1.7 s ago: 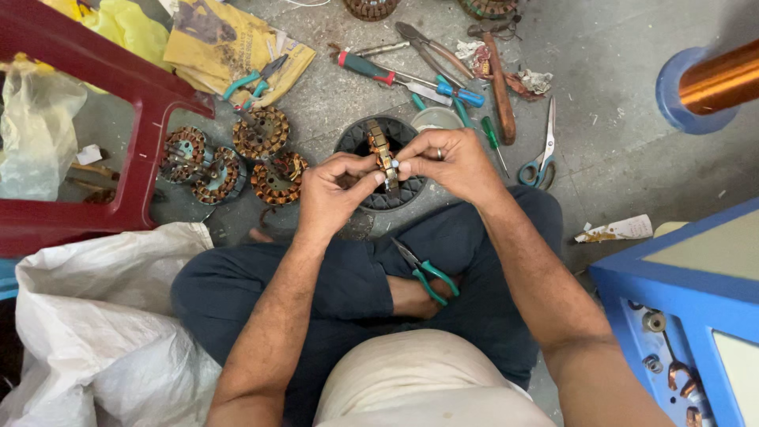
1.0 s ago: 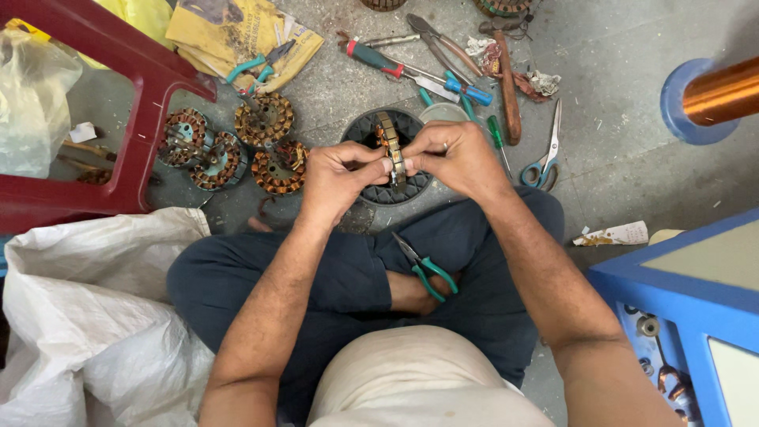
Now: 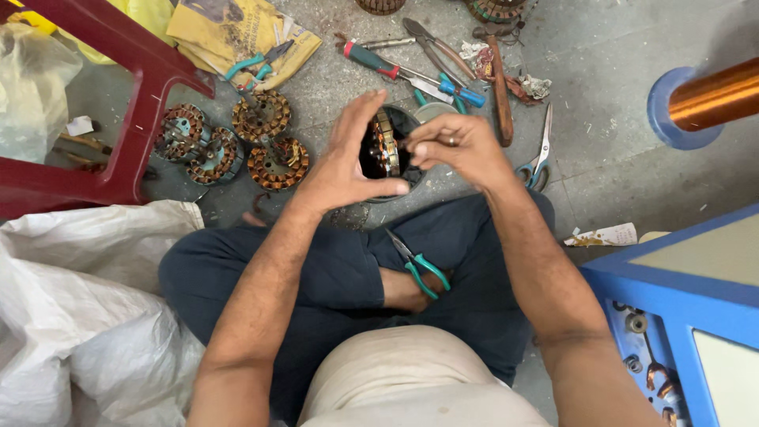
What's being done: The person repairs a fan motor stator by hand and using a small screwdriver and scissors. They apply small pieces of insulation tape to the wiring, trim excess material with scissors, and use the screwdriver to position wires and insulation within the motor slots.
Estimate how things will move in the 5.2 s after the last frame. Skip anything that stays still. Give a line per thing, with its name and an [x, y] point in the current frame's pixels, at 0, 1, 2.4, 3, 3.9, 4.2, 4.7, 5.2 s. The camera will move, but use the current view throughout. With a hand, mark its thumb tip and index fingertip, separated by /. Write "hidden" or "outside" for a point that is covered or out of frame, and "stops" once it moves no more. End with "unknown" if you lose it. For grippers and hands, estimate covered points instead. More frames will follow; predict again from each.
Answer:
small green screwdriver: hidden [501, 125] [441, 178] [415, 169] [463, 194] [465, 205] [446, 208] [431, 213]
left hand: [404, 191]/[383, 96] [386, 172]/[395, 112] [381, 167]/[394, 121] [380, 170]/[395, 126] [383, 170]/[397, 122] [384, 165]/[399, 124] [381, 165]/[393, 128] [378, 167]/[390, 129]
right hand: [422, 148]/[417, 137] [504, 143]/[518, 120] [439, 184]/[435, 169] [443, 175]/[417, 163] [463, 195]/[453, 174] [448, 202]/[449, 173] [413, 186]/[423, 178] [402, 188]/[413, 185]

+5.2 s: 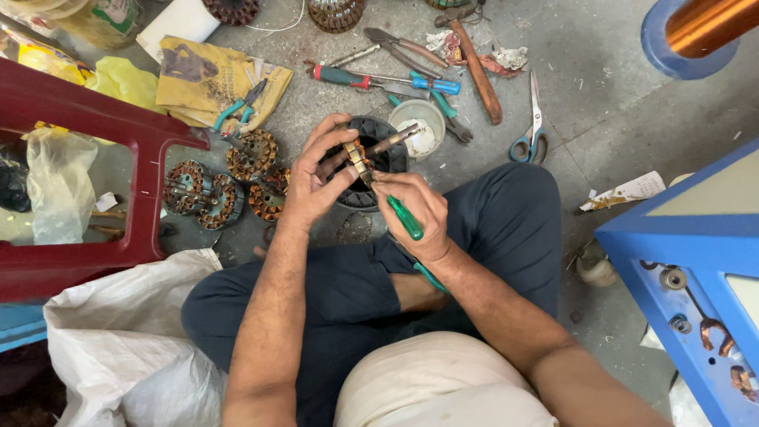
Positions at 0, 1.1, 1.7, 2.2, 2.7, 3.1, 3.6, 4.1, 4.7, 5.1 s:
small green screwdriver: [395, 208] [414, 186] [405, 164] [397, 129] [352, 124] [351, 124] [353, 128] [370, 127] [367, 111] [370, 107]
left hand: [354, 174]/[353, 135] [355, 175]/[357, 139] [353, 174]/[354, 138] [373, 192]/[340, 161] [374, 195]/[346, 169] stops
right hand: [375, 189]/[382, 184] [385, 180]/[382, 177] [376, 169]/[379, 164] [372, 148]/[376, 103] [352, 151]/[338, 109] [352, 149]/[341, 112] [354, 153]/[344, 126] [357, 150]/[357, 119] [357, 143]/[352, 97] [358, 141]/[350, 95]

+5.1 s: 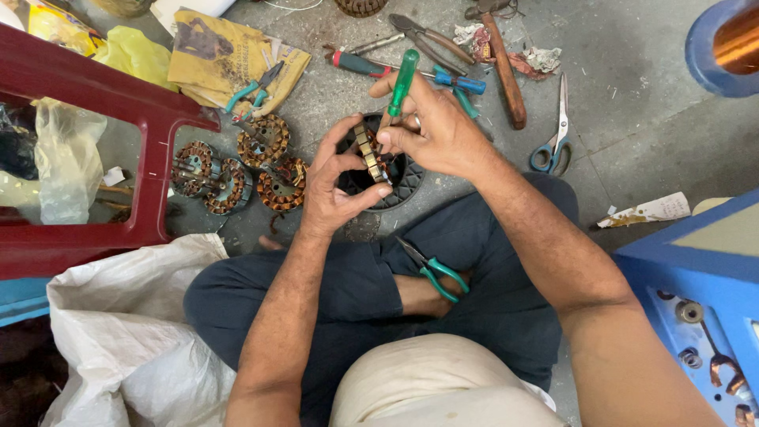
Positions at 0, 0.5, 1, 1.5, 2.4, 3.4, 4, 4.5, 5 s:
small green screwdriver: [397, 101] [400, 134] [439, 114] [496, 105] [488, 127] stops
small white insulation piece: hidden hidden hidden hidden hidden hidden [419, 218] [400, 205] [401, 205]
left hand: [391, 188]/[367, 164] [390, 187]/[366, 167] [390, 184]/[365, 162] [383, 185]/[344, 135] [337, 157]/[327, 127] [313, 150]/[309, 132] [414, 227]/[410, 210] [400, 214]/[395, 200] [398, 212]/[395, 196]
right hand: [379, 135]/[376, 86] [379, 152]/[391, 128] [409, 132]/[421, 110] [493, 118]/[495, 100] [437, 133]/[426, 121] [432, 131]/[428, 118] [432, 216]/[430, 196] [557, 142]/[569, 130] [570, 141]/[579, 126]

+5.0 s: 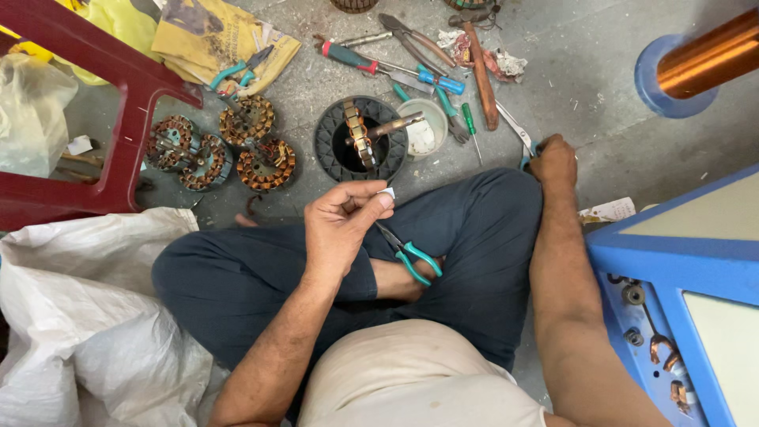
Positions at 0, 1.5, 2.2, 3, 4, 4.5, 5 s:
blue-handled scissors: [524, 139] [426, 235] [435, 232] [431, 233] [522, 128] [518, 141] [518, 141]
small white insulation piece: [388, 193] [406, 175] [410, 175] [411, 173] [368, 192] [395, 200] [388, 220]
left hand: [384, 200]/[382, 184] [406, 179]/[404, 167] [409, 179]/[410, 160] [408, 177]/[409, 168] [364, 196]/[362, 183] [390, 204]/[390, 195] [382, 228]/[382, 216]
right hand: [534, 157]/[542, 143] [420, 289]/[426, 218] [429, 285]/[434, 213] [427, 290]/[430, 217] [501, 149]/[520, 123] [404, 207]/[400, 194] [396, 225]/[400, 217]

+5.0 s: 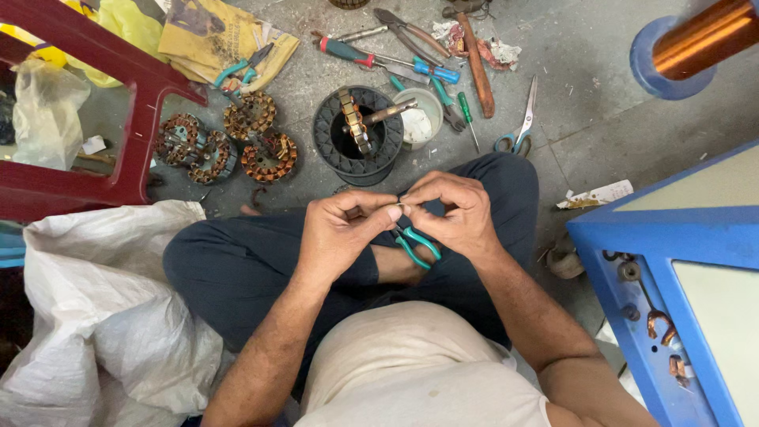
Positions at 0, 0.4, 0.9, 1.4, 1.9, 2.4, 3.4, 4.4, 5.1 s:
copper-wound fan stator with shaft: [355, 122] [355, 122] [355, 122] [355, 122] [355, 122] [355, 122] [365, 136] [367, 145] [370, 144]
small white insulation piece: [398, 205] [387, 247] [397, 248] [378, 187] [386, 189] [384, 187] [378, 135] stops
left hand: [393, 213]/[393, 202] [379, 253]/[379, 239] [384, 259]/[389, 243] [379, 200]/[374, 182] [383, 201]/[383, 188] [376, 195]/[376, 180] [348, 138]/[360, 100] [360, 144]/[364, 112] [365, 153]/[368, 114]
right hand: [407, 210]/[410, 202] [396, 255]/[395, 239] [406, 251]/[408, 238] [383, 188]/[379, 173] [394, 191]/[394, 181] [392, 195]/[389, 181] [388, 142]/[380, 127] stops

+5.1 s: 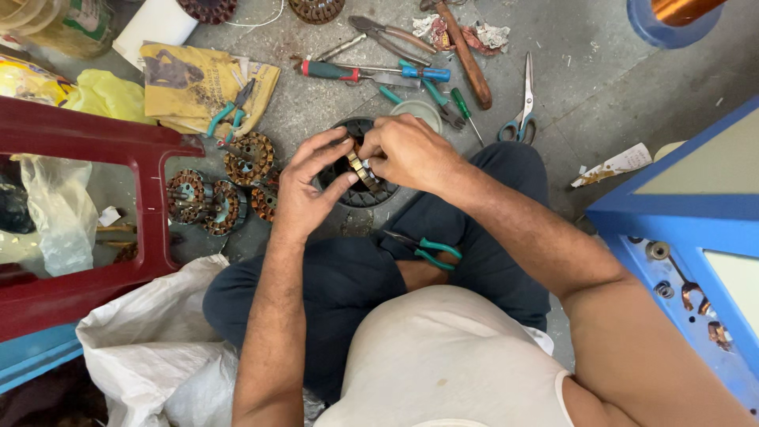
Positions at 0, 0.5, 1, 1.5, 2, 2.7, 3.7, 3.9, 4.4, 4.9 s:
copper-wound fan stator with shaft: [361, 167] [362, 166] [360, 164] [352, 160] [351, 158] [350, 160] [351, 153] [357, 158] [360, 154] [362, 156]
small green screwdriver: [467, 115] [467, 115] [467, 115] [467, 115] [467, 115] [467, 115] [467, 115] [467, 115] [486, 85] [396, 165]
left hand: [357, 179]/[351, 142] [360, 179]/[352, 141] [360, 176]/[351, 140] [353, 176]/[346, 165] [354, 173]/[348, 160] [355, 170]/[352, 163] [341, 177]/[314, 127] [384, 199]/[325, 119] [384, 196]/[336, 121] [367, 181]/[348, 123]
right hand: [374, 163]/[365, 154] [372, 166]/[364, 156] [373, 168]/[367, 160] [369, 166]/[361, 158] [374, 161]/[369, 154] [371, 167]/[367, 159] [481, 107]/[485, 94] [486, 124]/[505, 96] [486, 74]/[491, 65] [408, 174]/[394, 159]

